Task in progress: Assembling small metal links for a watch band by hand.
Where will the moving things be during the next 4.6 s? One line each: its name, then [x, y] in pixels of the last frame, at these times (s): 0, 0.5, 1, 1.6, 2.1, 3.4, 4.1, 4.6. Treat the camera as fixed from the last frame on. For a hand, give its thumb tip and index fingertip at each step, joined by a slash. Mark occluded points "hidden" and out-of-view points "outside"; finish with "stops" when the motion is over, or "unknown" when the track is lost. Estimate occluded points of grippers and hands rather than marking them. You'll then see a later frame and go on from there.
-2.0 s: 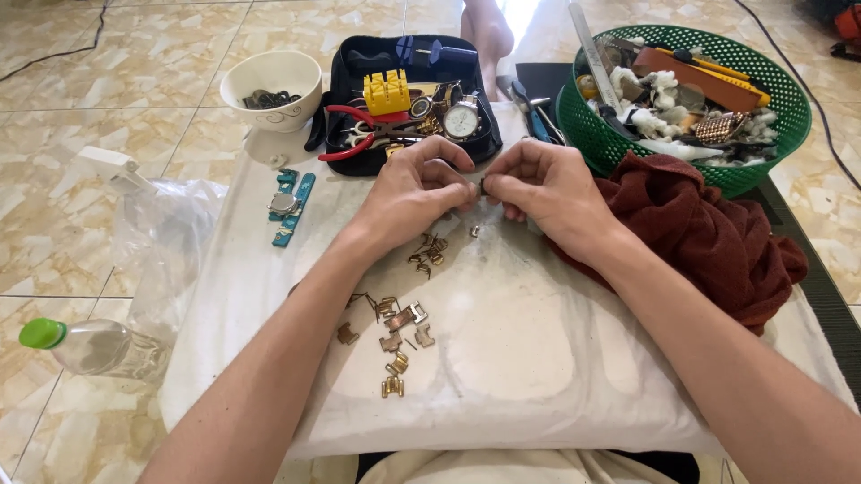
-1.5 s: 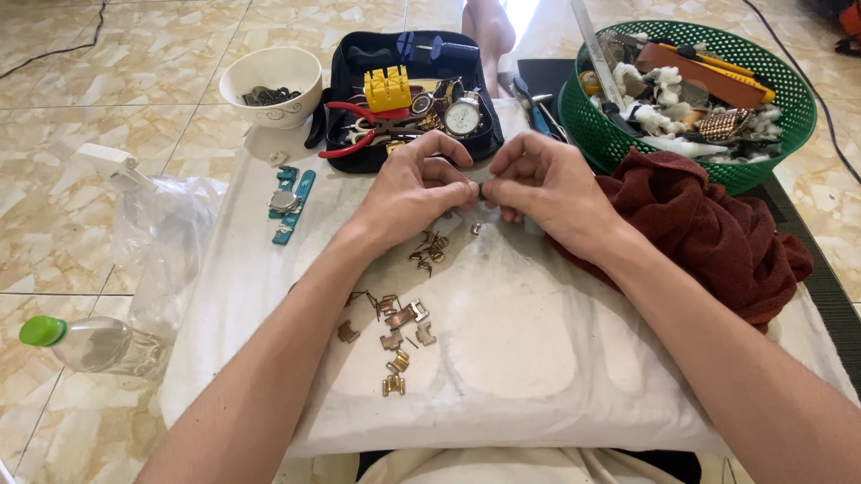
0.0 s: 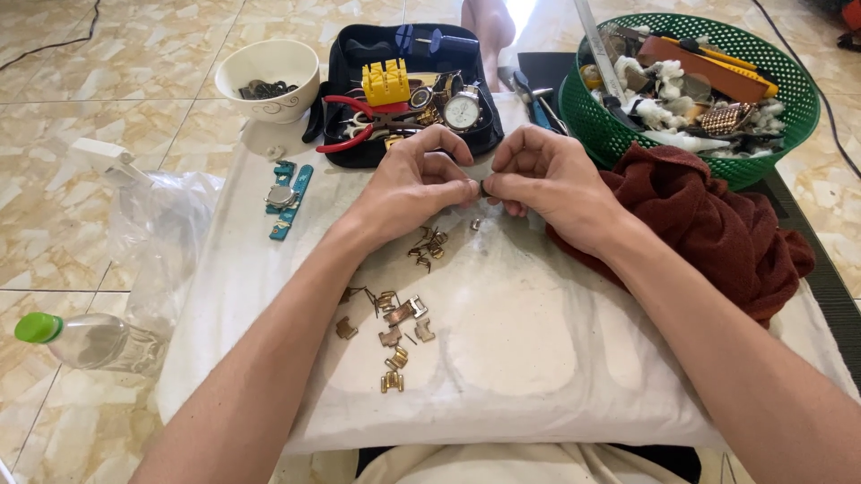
small black sandpaper piece: [483, 188] [485, 185] [487, 180] [488, 185] [488, 187] [489, 170] stops
right hand: [490, 188]/[495, 169] [489, 186]/[484, 173] [493, 182]/[486, 170] [497, 184]/[488, 172] [499, 187]/[501, 159] [492, 181]/[488, 151] stops

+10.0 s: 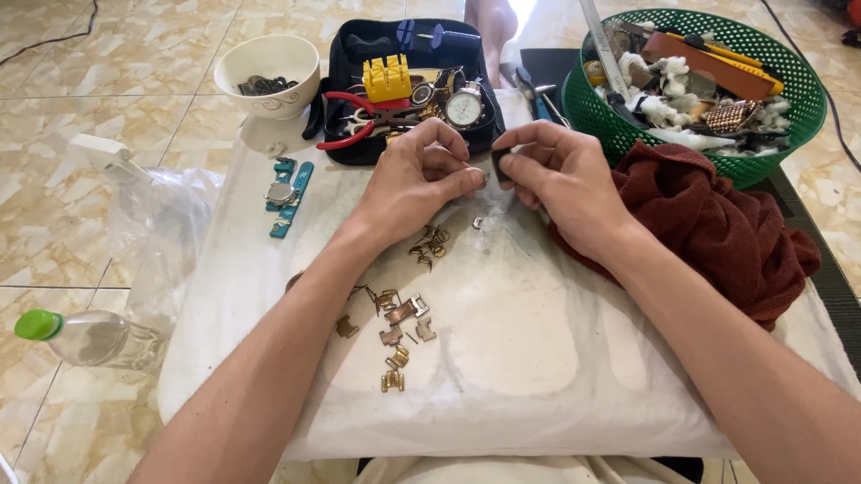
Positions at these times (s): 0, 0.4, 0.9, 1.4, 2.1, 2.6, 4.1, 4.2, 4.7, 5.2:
small black sandpaper piece: [499, 163] [496, 164] [490, 176] stops
left hand: [474, 182]/[466, 159] [474, 179]/[466, 158] [481, 179]/[481, 161] stops
right hand: [508, 164]/[496, 143] [505, 166]/[494, 145] [495, 177]/[486, 156] [496, 174]/[491, 154] [495, 172]/[496, 156] [497, 170]/[496, 154] [497, 169]/[500, 150] [496, 174]/[497, 154] stops

